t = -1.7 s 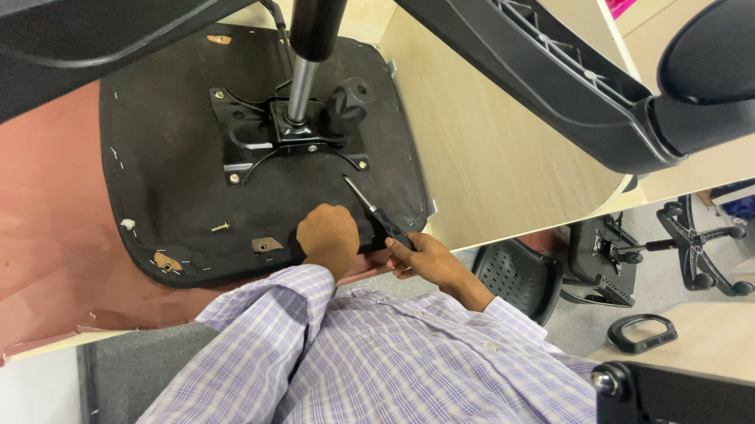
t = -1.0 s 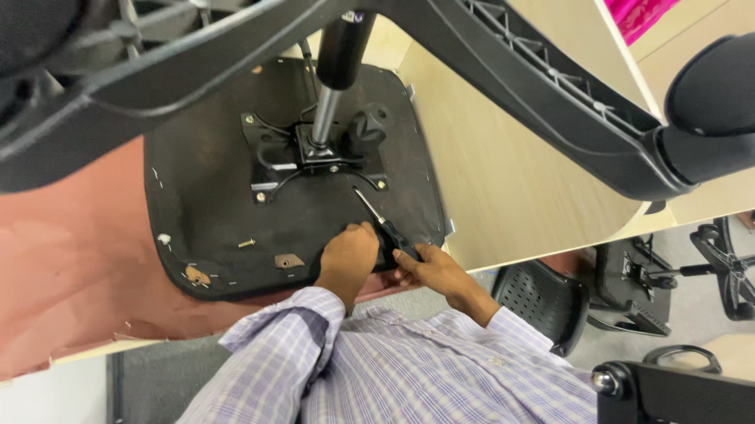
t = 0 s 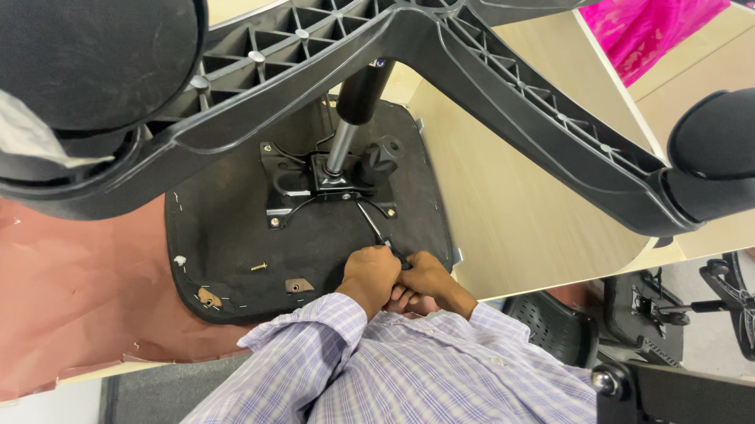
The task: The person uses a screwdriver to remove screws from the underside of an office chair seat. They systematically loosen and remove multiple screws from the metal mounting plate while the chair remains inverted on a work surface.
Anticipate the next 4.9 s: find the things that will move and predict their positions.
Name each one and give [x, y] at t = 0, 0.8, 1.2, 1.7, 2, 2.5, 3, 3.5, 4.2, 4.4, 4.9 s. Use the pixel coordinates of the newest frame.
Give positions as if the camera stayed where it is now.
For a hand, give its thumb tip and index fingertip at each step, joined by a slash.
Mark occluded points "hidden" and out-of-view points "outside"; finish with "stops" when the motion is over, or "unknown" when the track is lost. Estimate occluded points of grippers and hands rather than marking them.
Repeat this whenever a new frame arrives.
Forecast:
left hand: [383, 280]/[383, 274] [371, 278]/[370, 279] [386, 266]/[377, 273] [365, 274]/[373, 264] [372, 266]/[368, 266] [361, 277]/[368, 267] [362, 275]/[363, 272] [359, 273]/[364, 265] [365, 278]/[364, 276] [367, 272]/[366, 279] [374, 260]/[382, 274]
right hand: [394, 274]/[402, 278] [393, 259]/[399, 275] [395, 265]/[398, 276] [390, 262]/[396, 275] [389, 263]/[395, 275] [387, 263]/[392, 274] stops

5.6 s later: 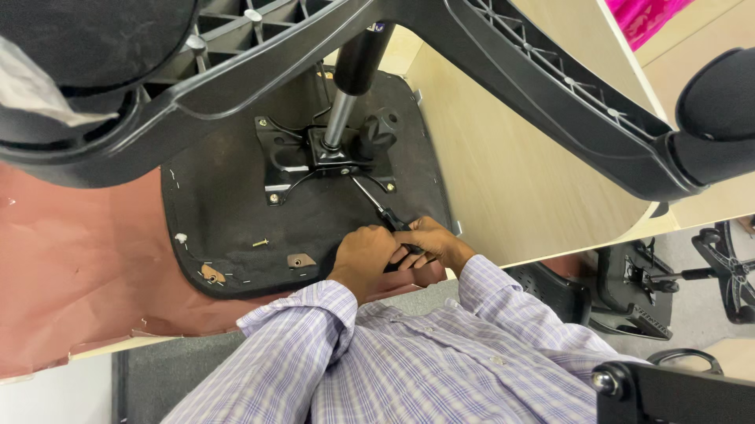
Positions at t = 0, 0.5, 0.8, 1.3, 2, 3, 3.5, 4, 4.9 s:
left hand: [409, 279]/[381, 258] [395, 252]/[383, 257] [380, 246]/[377, 243] [399, 258]/[382, 259] [378, 243]/[370, 236] [374, 236]/[370, 250] [383, 257]/[378, 260] [381, 263]/[368, 262] [362, 256]/[370, 249]

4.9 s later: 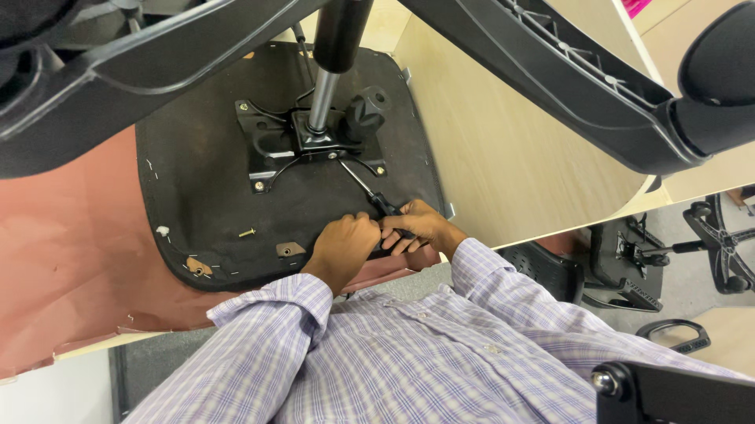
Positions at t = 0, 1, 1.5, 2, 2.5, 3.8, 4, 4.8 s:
black-handled screwdriver: [377, 200] [379, 200] [380, 199] [379, 200] [378, 199] [375, 203] [355, 209] [341, 151]
left hand: [355, 243]/[363, 235] [373, 236]/[370, 239] [368, 240]/[366, 226] [363, 239]/[368, 231] [365, 236]/[362, 227] [250, 208]/[243, 197] [282, 184]/[267, 181] [349, 159]/[339, 157]
right hand: [382, 224]/[388, 235] [384, 224]/[387, 234] [383, 223]/[388, 234] [383, 222]/[387, 234] [384, 223]/[387, 234] [369, 229]/[381, 240] [352, 230]/[368, 243] [347, 169]/[354, 181]

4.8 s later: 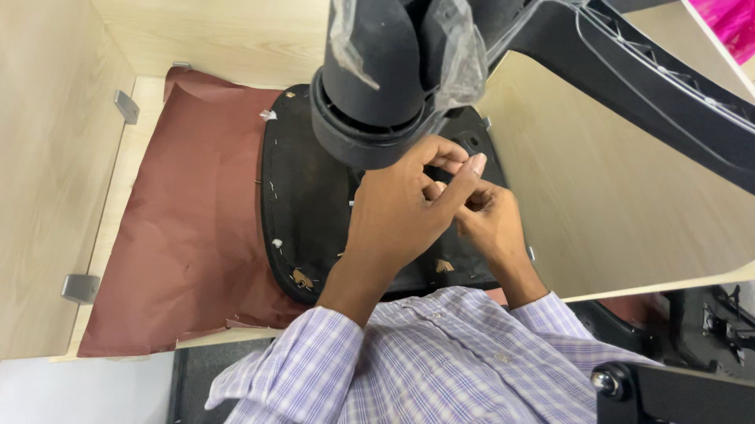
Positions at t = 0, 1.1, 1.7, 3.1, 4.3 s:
black-handled screwdriver: [439, 175] [530, 114] [552, 151] [379, 207] [358, 202]
brass screw: [359, 200] [359, 200] [359, 200] [344, 229] [347, 229]
left hand: [461, 175]/[449, 174] [543, 156]/[561, 129] [500, 159]/[510, 130] [348, 239]/[343, 222] [356, 226]/[354, 223]
right hand: [443, 190]/[446, 201] [509, 153]/[512, 146] [582, 114]/[562, 117] [392, 189]/[390, 186] [359, 188]/[355, 165]

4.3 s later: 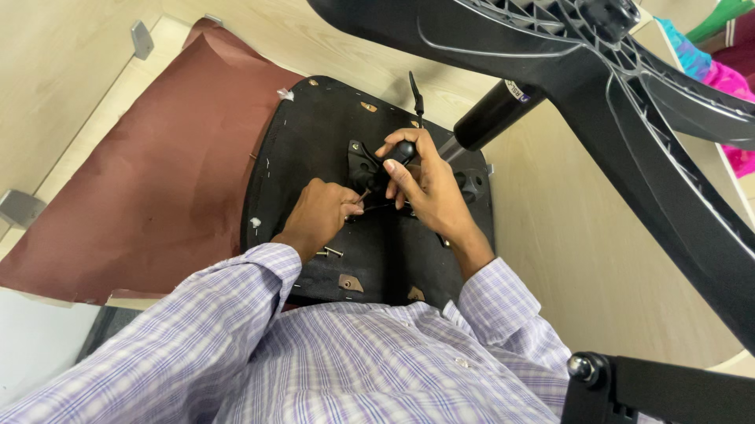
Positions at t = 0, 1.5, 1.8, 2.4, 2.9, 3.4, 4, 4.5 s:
right hand: [386, 163]/[389, 140] [376, 174]/[375, 151] [380, 169]/[394, 152] [372, 165]/[379, 147] [372, 165]/[389, 155] [375, 133]/[378, 161] [421, 127]/[397, 165] [389, 141]/[405, 172]

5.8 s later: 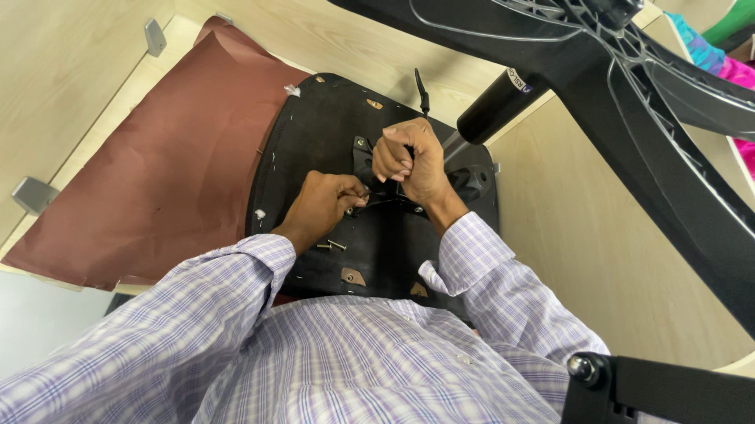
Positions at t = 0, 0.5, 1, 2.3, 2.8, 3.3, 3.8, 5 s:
right hand: [394, 127]/[416, 165] [415, 117]/[403, 159] [379, 109]/[392, 154] [398, 122]/[422, 158] [411, 103]/[405, 148] [385, 111]/[392, 150] [397, 100]/[411, 143] [390, 114]/[400, 157]

